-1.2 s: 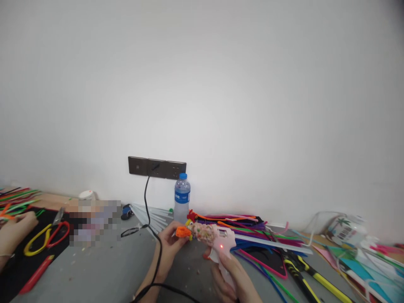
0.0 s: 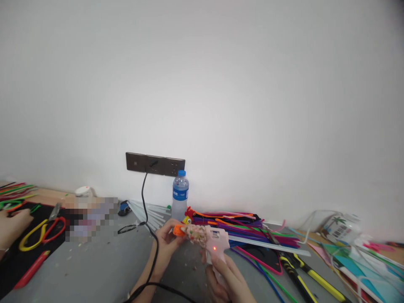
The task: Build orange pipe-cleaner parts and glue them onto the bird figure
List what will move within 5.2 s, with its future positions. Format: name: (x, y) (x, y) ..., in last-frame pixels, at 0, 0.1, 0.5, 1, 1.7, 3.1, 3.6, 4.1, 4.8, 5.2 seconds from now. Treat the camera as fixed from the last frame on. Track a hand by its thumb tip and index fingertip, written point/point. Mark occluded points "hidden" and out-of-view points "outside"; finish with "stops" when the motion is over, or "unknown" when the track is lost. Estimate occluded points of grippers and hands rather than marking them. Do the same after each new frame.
pink hot glue gun: (213, 242) (214, 242) (216, 241) (215, 241) (217, 239) hidden hidden hidden (232, 238) (155, 231)
wide folded orange pipe-cleaner part: (179, 231) (178, 230) (178, 229) (177, 229) (177, 228) (178, 231) (176, 229) (174, 226) (188, 236) (191, 238)
left hand: (187, 234)/(186, 231) (187, 233)/(186, 232) (186, 232)/(183, 229) (185, 232)/(182, 226) (183, 228)/(181, 225) (187, 235)/(183, 228) (184, 231)/(180, 226) (181, 229)/(178, 224) (193, 241)/(192, 237) unknown

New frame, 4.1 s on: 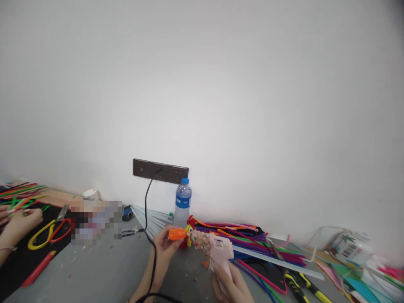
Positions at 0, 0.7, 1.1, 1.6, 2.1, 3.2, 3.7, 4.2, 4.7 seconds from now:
pink hot glue gun: hidden (234, 250) (159, 238) (121, 264) (85, 287) stops
wide folded orange pipe-cleaner part: (177, 234) (190, 245) (192, 247) (196, 249) hidden (193, 247) (198, 253) stops
narrow folded orange pipe-cleaner piece: hidden hidden (221, 263) (221, 263) (221, 263) (223, 244) (221, 246) (218, 246) (218, 242)
left hand: (183, 237)/(180, 232) (195, 250)/(194, 246) unknown

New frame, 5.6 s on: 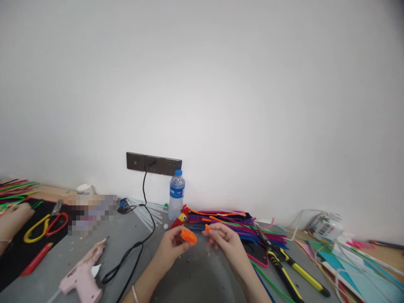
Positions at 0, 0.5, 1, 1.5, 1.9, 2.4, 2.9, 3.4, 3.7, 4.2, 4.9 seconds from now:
narrow folded orange pipe-cleaner piece: (207, 229) (208, 231) (209, 233) (210, 240) (210, 233) (210, 237) (210, 234) (206, 233) (205, 231) (194, 235) (193, 237)
left hand: (194, 243)/(192, 239) (195, 244)/(192, 240) (198, 250)/(194, 245) (198, 250)/(195, 245) (198, 250)/(195, 245) (198, 252)/(196, 247) (198, 250)/(195, 246) (198, 250)/(195, 246) (198, 251)/(195, 247) (197, 249)/(196, 244) (197, 247)/(196, 241)
right hand: (210, 229)/(209, 229) (208, 231)/(209, 233) (207, 234)/(211, 237) (208, 235)/(211, 234) (209, 234)/(206, 227) (210, 233)/(212, 233) (212, 229)/(216, 234) (207, 232)/(209, 237) (206, 230)/(208, 238) (196, 234)/(198, 240) (202, 231)/(201, 235)

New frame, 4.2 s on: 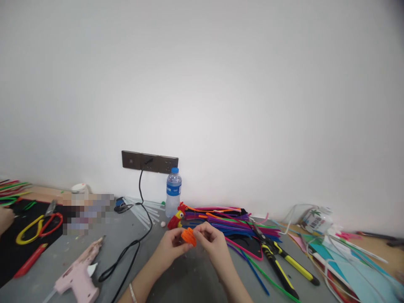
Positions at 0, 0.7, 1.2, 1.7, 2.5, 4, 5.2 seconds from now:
wide folded orange pipe-cleaner part: (188, 238) (188, 236) (189, 240) (189, 241) (188, 245) (191, 246) (188, 235)
narrow folded orange pipe-cleaner piece: (191, 232) (190, 234) (191, 238) (191, 240) (190, 244) (193, 245) (190, 235)
left hand: (194, 246)/(193, 240) (193, 244)/(193, 237) (195, 248)/(196, 243) (196, 249)/(195, 247) (192, 252)/(192, 251) (195, 255)/(194, 252) (189, 239)/(190, 244)
right hand: (193, 230)/(194, 237) (198, 228)/(197, 232) (197, 235)/(192, 238) (195, 238)/(192, 242) (195, 240)/(189, 246) (199, 241)/(196, 246) (199, 238)/(191, 236)

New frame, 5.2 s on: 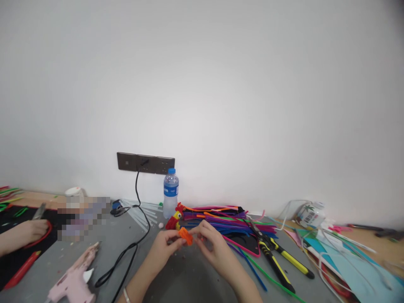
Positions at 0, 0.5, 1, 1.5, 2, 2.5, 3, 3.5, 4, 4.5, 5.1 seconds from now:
wide folded orange pipe-cleaner part: (186, 236) (186, 238) (185, 237) (185, 237) (186, 240) (187, 250) (193, 262) stops
narrow folded orange pipe-cleaner piece: (187, 236) (188, 238) (187, 237) (187, 237) (188, 240) (188, 249) (194, 263) stops
left hand: (187, 239)/(189, 244) (187, 240)/(188, 247) (187, 239)/(189, 247) (186, 240)/(187, 249) (188, 242)/(189, 252) (186, 248)/(188, 262) (181, 235)/(175, 254) (181, 233)/(177, 253) (182, 232)/(178, 253) (182, 232)/(178, 253) (177, 228)/(175, 244)
right hand: (197, 238)/(189, 236) (199, 237)/(188, 238) (197, 237)/(186, 236) (197, 238)/(187, 237) (197, 238)/(190, 241) (197, 244)/(192, 250) (222, 225)/(219, 228) (215, 240)/(209, 232) (215, 221)/(215, 227) (208, 231)/(208, 233) (213, 237)/(207, 235)

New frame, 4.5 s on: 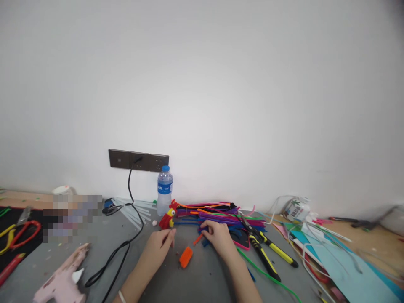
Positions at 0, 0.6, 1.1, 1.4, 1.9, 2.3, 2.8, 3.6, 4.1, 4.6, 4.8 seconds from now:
short orange pipe-cleaner scrap: (198, 239) (200, 242) (200, 235) (201, 241) (202, 243) (204, 230) (204, 230) (204, 230) hidden hidden hidden
long magenta pipe cleaner: hidden hidden hidden hidden hidden hidden (213, 225) (184, 185) (212, 211) (228, 210) (223, 211)
left hand: (175, 229)/(172, 249) (171, 225)/(168, 241) (171, 226)/(170, 240) (171, 226)/(169, 241) (172, 227)/(170, 241) (172, 226)/(171, 241) (181, 236)/(182, 239) (155, 213)/(154, 213) (189, 248)/(184, 252) (193, 262)/(187, 262) (194, 264)/(188, 266)
right hand: (202, 227)/(201, 229) (206, 233)/(200, 231) (206, 225)/(203, 227) (206, 229)/(201, 229) (207, 228)/(202, 229) (219, 215)/(215, 216) (183, 235)/(180, 242) (182, 234)/(175, 225) (206, 213)/(197, 232) (201, 216)/(198, 235) (199, 217)/(197, 235)

